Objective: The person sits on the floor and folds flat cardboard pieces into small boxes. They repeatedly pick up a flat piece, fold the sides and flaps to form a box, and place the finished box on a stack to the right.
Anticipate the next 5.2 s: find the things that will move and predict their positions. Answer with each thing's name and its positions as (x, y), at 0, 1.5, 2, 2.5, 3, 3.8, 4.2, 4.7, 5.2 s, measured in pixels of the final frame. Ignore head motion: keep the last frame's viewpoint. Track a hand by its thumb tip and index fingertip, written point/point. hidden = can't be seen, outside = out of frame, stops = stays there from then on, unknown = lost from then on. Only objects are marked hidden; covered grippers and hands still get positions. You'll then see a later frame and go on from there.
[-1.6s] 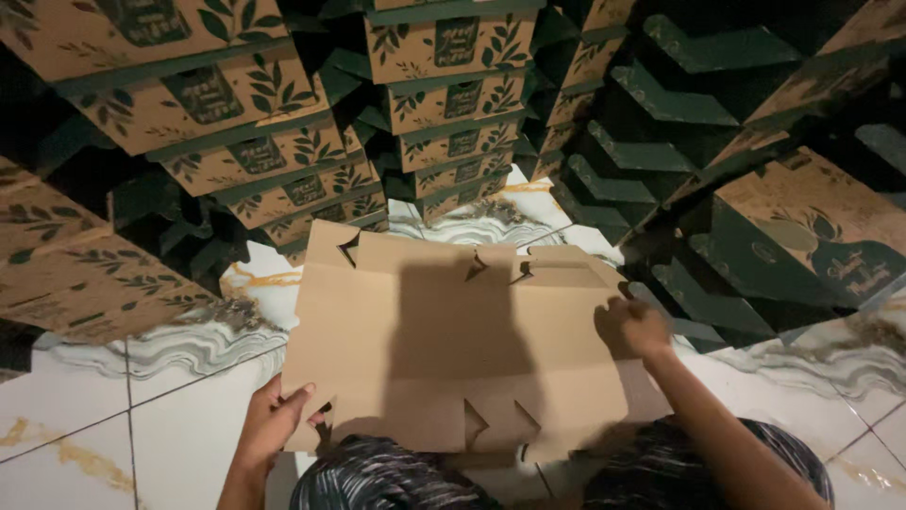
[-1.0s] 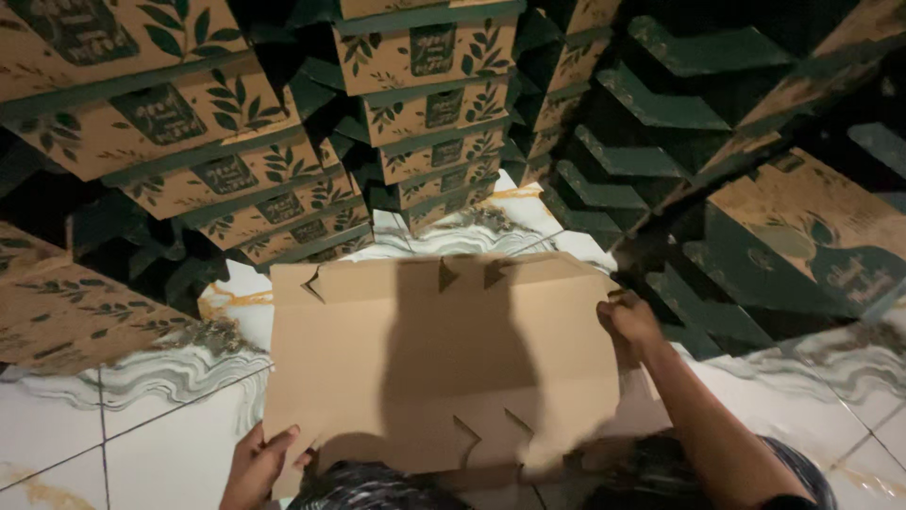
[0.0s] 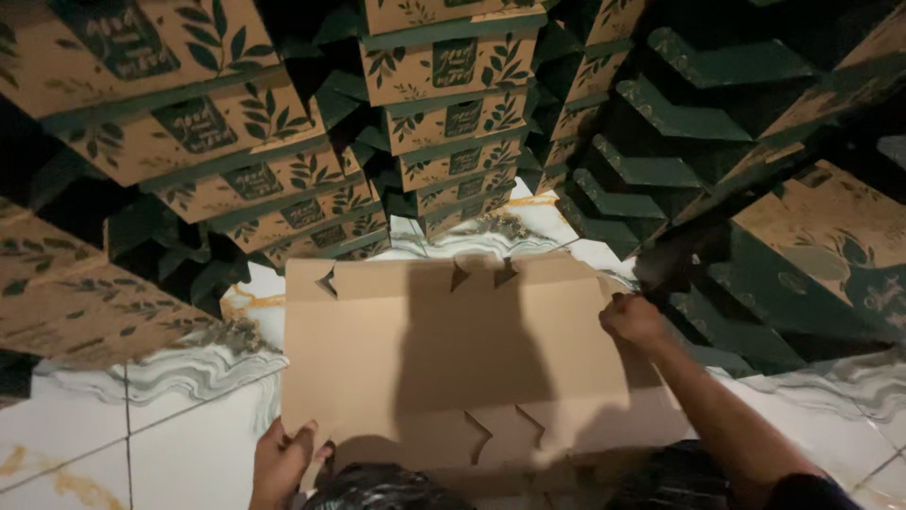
kraft and green printed cardboard box: (456, 361) (458, 344) (460, 351) (461, 357) (468, 351) (479, 343) (491, 346) (494, 344) (506, 332)
left hand: (313, 424)/(313, 412) (310, 391)/(319, 386) (312, 393)/(321, 387) (315, 405)/(324, 400) (325, 397)/(333, 392) (342, 390)/(352, 384) (363, 397)/(372, 388) (356, 360)/(355, 357) (356, 369)/(380, 376)
right hand: (611, 311)/(620, 298) (602, 392)/(603, 350) (594, 438)/(567, 396) (592, 414)/(595, 406) (552, 453)/(504, 381) (500, 438)/(481, 378) (464, 401)/(455, 380) (436, 414)/(408, 354) (385, 375)/(399, 351)

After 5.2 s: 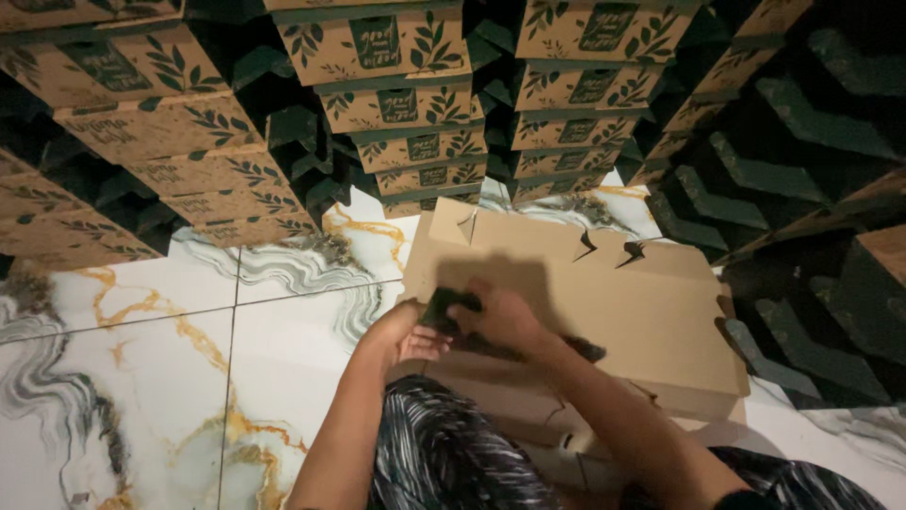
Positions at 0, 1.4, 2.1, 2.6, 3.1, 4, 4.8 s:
kraft and green printed cardboard box: (573, 305) (550, 321) (595, 322) (607, 313) (639, 356) (533, 324) (563, 290)
left hand: (428, 303)/(446, 316) (436, 304)/(423, 310) (697, 358)/(692, 367) (645, 325)/(640, 323) (747, 431)/(738, 423) (400, 323)/(350, 293) (362, 309)/(322, 275)
right hand: (454, 314)/(469, 298) (528, 385)/(537, 331) (573, 352)/(593, 339) (563, 380)/(569, 338) (570, 371)/(578, 334) (641, 362)/(677, 336) (762, 376)/(772, 366)

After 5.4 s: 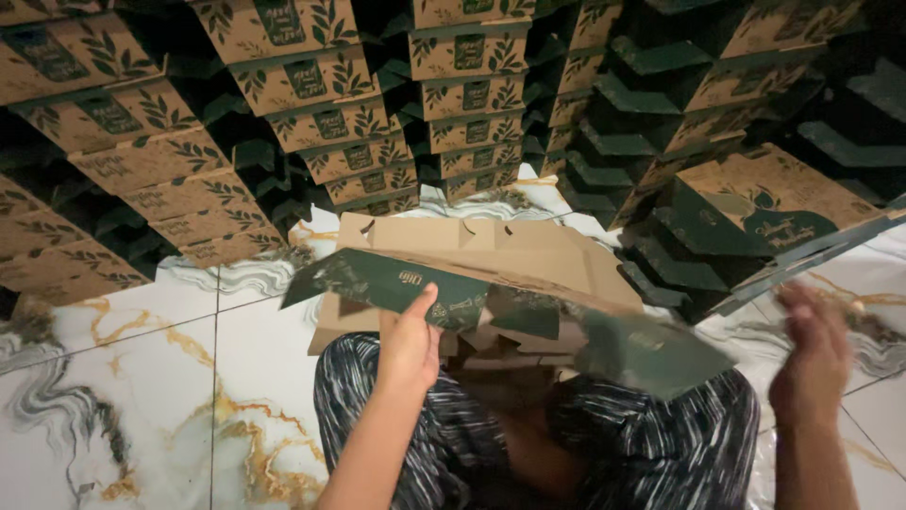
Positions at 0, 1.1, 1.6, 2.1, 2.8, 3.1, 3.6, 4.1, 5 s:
kraft and green printed cardboard box: (495, 300) (462, 328) (466, 316) (449, 291) (478, 271) (476, 273) (469, 282) (475, 293) (476, 267)
left hand: (434, 288)/(415, 273) (552, 318)/(550, 300) (558, 323)/(565, 325) (571, 334)/(561, 325) (521, 302)/(523, 297) (509, 304)/(510, 297) (514, 287)/(506, 275) (530, 293)/(526, 290) (519, 312)/(518, 320)
right hand: (798, 307)/(785, 281) (637, 326)/(598, 271) (606, 325)/(588, 291) (509, 397)/(520, 319) (576, 312)/(562, 295) (568, 316)/(554, 297) (562, 293)/(549, 278) (561, 271)/(558, 249) (524, 344)/(531, 299)

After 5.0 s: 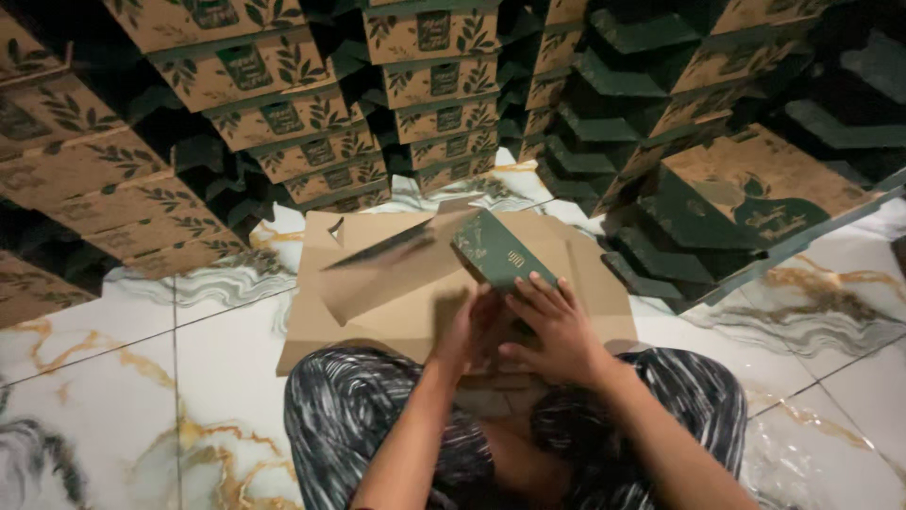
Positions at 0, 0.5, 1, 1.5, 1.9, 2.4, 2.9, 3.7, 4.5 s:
kraft and green printed cardboard box: (453, 266) (458, 268) (480, 276) (462, 289) (438, 283) (451, 319) (471, 331) (514, 256) (520, 284)
left hand: (500, 310)/(500, 318) (497, 269)/(504, 266) (536, 295)/(540, 298) (548, 296)/(559, 289) (537, 286)/(532, 272) (478, 356)/(483, 343) (484, 349)/(489, 332) (489, 182)/(461, 149) (478, 222)/(486, 238)
right hand: (507, 348)/(512, 299) (593, 320)/(593, 304) (572, 318)/(566, 302) (499, 299)/(503, 244) (548, 275)/(540, 258) (537, 289)/(554, 274) (550, 273)/(556, 259) (558, 274)/(547, 279) (608, 225)/(592, 228)

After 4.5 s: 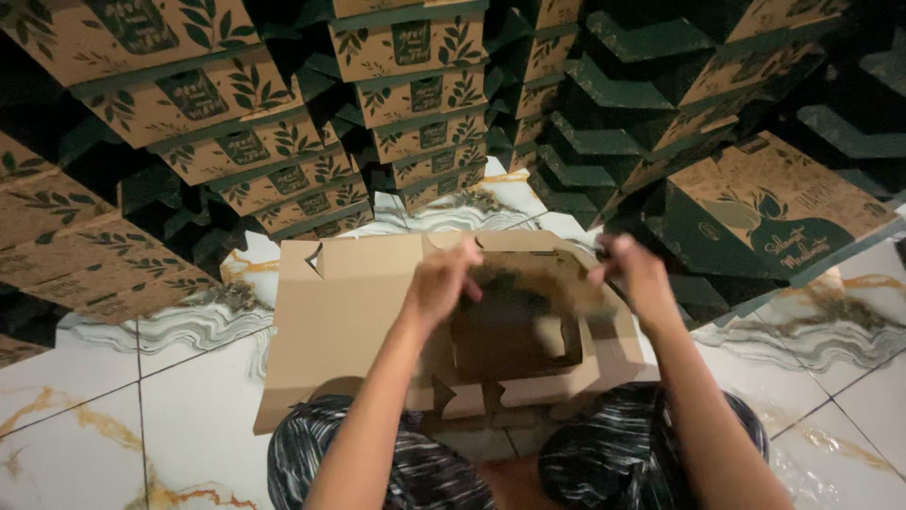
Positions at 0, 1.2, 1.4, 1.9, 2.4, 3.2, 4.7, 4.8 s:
kraft and green printed cardboard box: (518, 312) (511, 305) (536, 273) (819, 181) (847, 160) stops
kraft and green printed cardboard box: (411, 326) (411, 326) (411, 326) (411, 326) (411, 326) (451, 322) (393, 337) (398, 337)
left hand: (470, 249)/(479, 262) (476, 354)/(474, 303) (499, 341)/(481, 285) (793, 284)/(777, 195) (675, 316)/(657, 248) (456, 297)/(441, 287) (502, 309)/(502, 310) (516, 304)/(508, 302)
right hand: (611, 247)/(593, 246) (548, 353)/(552, 302) (598, 316)/(594, 274) (886, 199)/(904, 143) outside (490, 264)/(496, 214) (625, 318)/(621, 287) (644, 307)/(617, 284)

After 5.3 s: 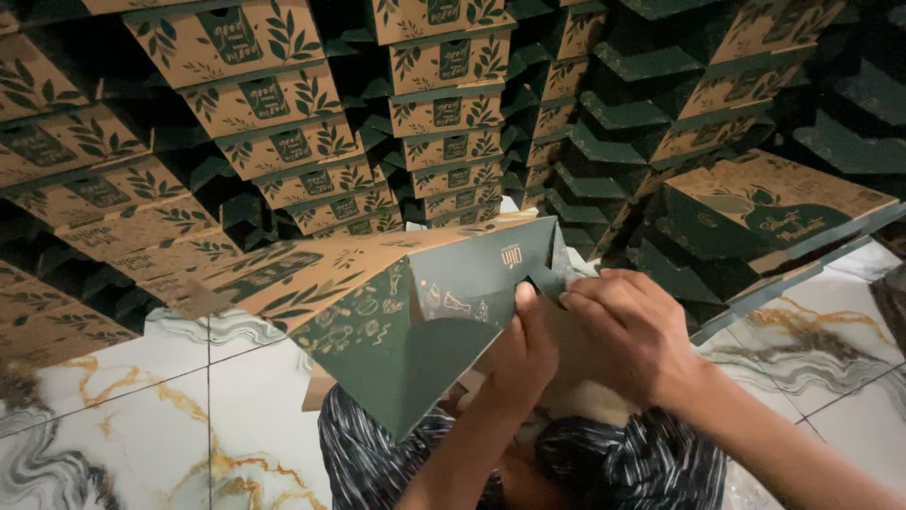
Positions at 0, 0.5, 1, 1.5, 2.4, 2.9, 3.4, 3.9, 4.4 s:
kraft and green printed cardboard box: (432, 305) (417, 313) (444, 293) (466, 269) (471, 292) (474, 318) (478, 315) (482, 316) (486, 313)
left hand: (530, 296)/(528, 286) (538, 306)/(575, 311) (517, 279)/(546, 271) (506, 310)/(512, 317) (550, 333)/(559, 336) (501, 316)/(515, 325) (533, 320)/(525, 294) (522, 308)/(530, 303) (538, 313)/(553, 311)
right hand: (577, 338)/(568, 297) (550, 329)/(536, 295) (506, 323)/(503, 305) (540, 317)/(536, 291) (613, 263)/(632, 224) (516, 388)/(513, 336) (578, 353)/(581, 319) (580, 356)/(571, 338) (560, 346)/(572, 307)

